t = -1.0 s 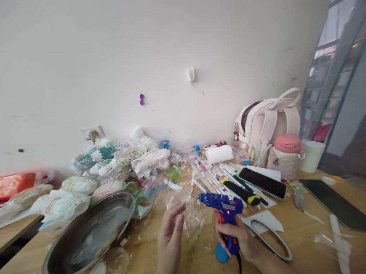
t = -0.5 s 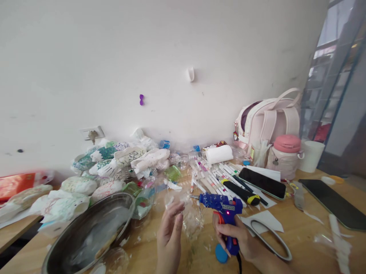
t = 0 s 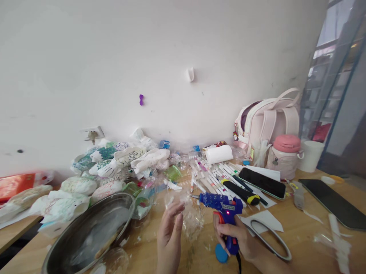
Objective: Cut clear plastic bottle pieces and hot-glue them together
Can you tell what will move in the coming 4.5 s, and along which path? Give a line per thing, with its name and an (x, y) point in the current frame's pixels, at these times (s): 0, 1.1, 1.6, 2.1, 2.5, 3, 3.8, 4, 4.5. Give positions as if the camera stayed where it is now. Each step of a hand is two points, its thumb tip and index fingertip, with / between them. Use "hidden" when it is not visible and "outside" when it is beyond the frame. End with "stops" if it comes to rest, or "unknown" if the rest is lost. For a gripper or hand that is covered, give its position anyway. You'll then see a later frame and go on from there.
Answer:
left hand: (181, 214)/(183, 208) (182, 216)/(184, 212) (178, 214)/(181, 211) (172, 201)/(174, 207) (174, 203)/(174, 206) stops
right hand: (217, 227)/(219, 233) (218, 224)/(213, 223) (218, 224)/(213, 222) (217, 226)/(214, 226) (217, 226)/(212, 225) (217, 228)/(212, 228) (217, 231)/(216, 234) (216, 230)/(219, 235) (216, 229)/(214, 231)

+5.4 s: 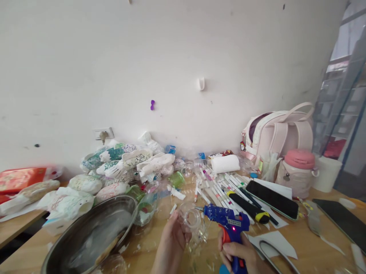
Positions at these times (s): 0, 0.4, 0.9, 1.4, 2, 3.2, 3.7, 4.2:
clear plastic bottle neck piece: (190, 216) (185, 213) (183, 210) stops
right hand: (223, 245)/(219, 247) (223, 246)/(218, 248) (223, 248)/(219, 249) (223, 246)/(218, 248) (223, 244)/(218, 247) (221, 238)/(218, 241) (222, 240)/(222, 248) (222, 238)/(228, 252)

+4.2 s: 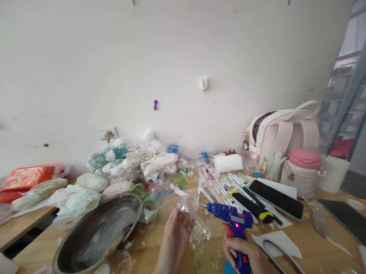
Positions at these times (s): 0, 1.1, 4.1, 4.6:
right hand: (226, 236)/(231, 250) (227, 238)/(233, 251) (225, 240)/(219, 242) (226, 239)/(217, 239)

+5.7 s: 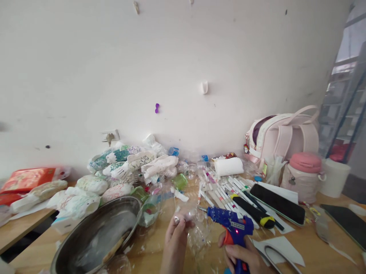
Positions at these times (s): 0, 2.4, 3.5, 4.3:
blue hot glue gun: (235, 227) hidden (236, 222) (220, 231)
clear plastic bottle neck piece: (187, 214) (190, 215) (187, 210) (186, 206)
left hand: (184, 219)/(185, 218) (183, 213)/(182, 218) (178, 211)/(180, 213) (177, 211)/(178, 211)

